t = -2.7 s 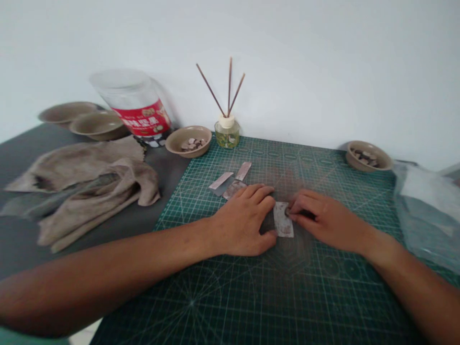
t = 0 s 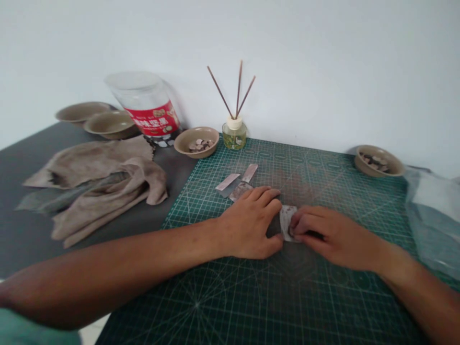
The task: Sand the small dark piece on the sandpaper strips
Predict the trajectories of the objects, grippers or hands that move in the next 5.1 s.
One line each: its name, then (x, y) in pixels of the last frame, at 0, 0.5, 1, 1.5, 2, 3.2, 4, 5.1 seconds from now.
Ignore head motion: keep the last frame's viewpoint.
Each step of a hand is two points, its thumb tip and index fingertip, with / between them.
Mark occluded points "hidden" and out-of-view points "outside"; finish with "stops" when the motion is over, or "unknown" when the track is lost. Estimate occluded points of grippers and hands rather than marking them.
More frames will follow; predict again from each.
small dark round piece: (292, 231) (282, 217) (293, 209) (293, 229) (282, 225) (285, 218) (286, 214) (287, 226)
right hand: (295, 229)/(293, 233) (294, 223)/(290, 225) (298, 220)/(296, 223) (294, 229)/(293, 233) (290, 228)/(287, 231) (290, 223)/(287, 225) (293, 220)/(287, 221) (289, 231)/(288, 234)

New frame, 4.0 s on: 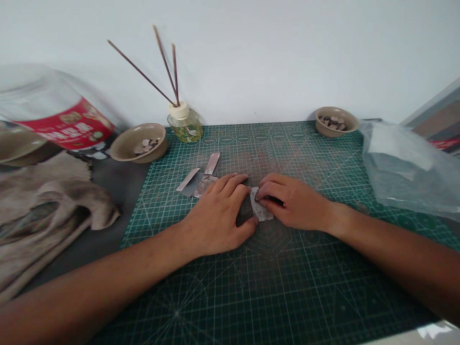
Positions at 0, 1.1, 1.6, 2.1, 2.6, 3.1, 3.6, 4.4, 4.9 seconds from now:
small dark round piece: (257, 197) (260, 209) (254, 205) (261, 189) (265, 209) (261, 194) (261, 204) (255, 195) (263, 192)
right hand: (265, 202)/(259, 204) (263, 213)/(262, 216) (264, 206)/(261, 208) (266, 199)/(267, 201) (267, 207)/(266, 210) (269, 198)/(267, 203) (267, 204)/(266, 208) (265, 201)/(260, 203) (270, 200)/(268, 204)

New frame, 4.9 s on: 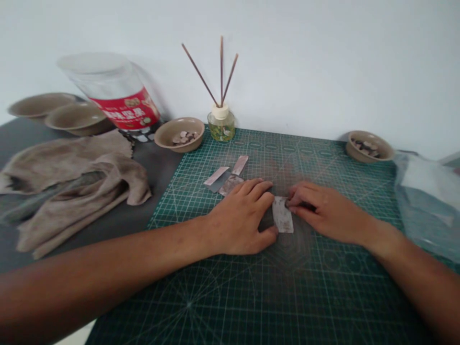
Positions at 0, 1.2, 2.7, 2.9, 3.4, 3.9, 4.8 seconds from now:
small dark round piece: (287, 203) (287, 201) (293, 213) (279, 206) (292, 206) (280, 220) (287, 203)

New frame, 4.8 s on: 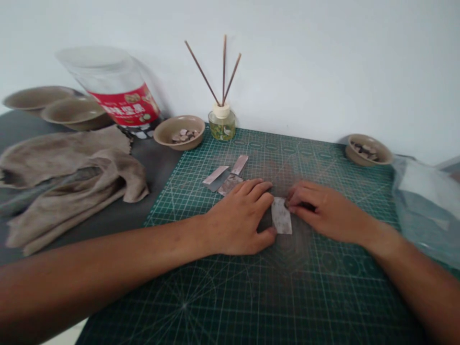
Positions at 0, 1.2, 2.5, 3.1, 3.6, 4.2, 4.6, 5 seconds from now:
small dark round piece: (287, 204) (291, 223) (292, 277) (294, 219) (289, 217) (287, 221) (282, 223) (282, 222)
wide gray sandpaper piece: (282, 217) (285, 218) (287, 207) stops
left hand: (275, 233)/(274, 205) (276, 233)/(276, 205) (276, 233)/(276, 204) (279, 213)/(286, 198) (288, 232)/(294, 213) (276, 226)/(302, 215) (281, 232)/(302, 221) (287, 228)/(294, 228)
right hand: (292, 217)/(291, 222) (292, 226)/(291, 230) (292, 286)/(280, 291) (304, 220)/(310, 229) (300, 217)/(301, 229) (298, 215)/(279, 233) (290, 221)/(276, 226) (288, 223)/(276, 232)

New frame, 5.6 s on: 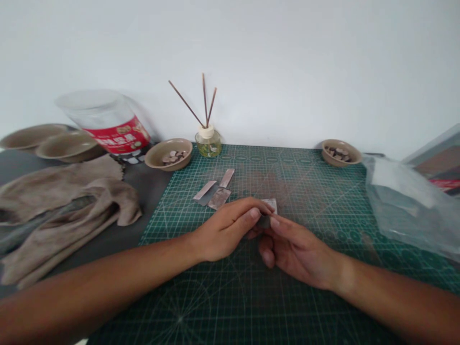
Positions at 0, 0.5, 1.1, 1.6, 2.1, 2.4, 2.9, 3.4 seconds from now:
small dark round piece: (263, 220) (259, 211) hidden hidden hidden hidden hidden (261, 184)
wide gray sandpaper piece: (269, 209) (269, 209) (271, 213) (268, 207) (232, 179) (228, 182) stops
left hand: (262, 217)/(273, 217) (260, 209)/(264, 204) (261, 205)/(258, 211) (270, 217)/(258, 225) (271, 230)/(260, 226) (268, 200)/(262, 197) (261, 185)/(263, 184) (263, 188)/(261, 186)
right hand: (271, 218)/(256, 225) (274, 213)/(258, 229) (271, 232)/(265, 197) (269, 225)/(263, 194) (240, 184)/(248, 154) (270, 177)/(258, 161) (252, 195)/(249, 184) (263, 188)/(261, 181)

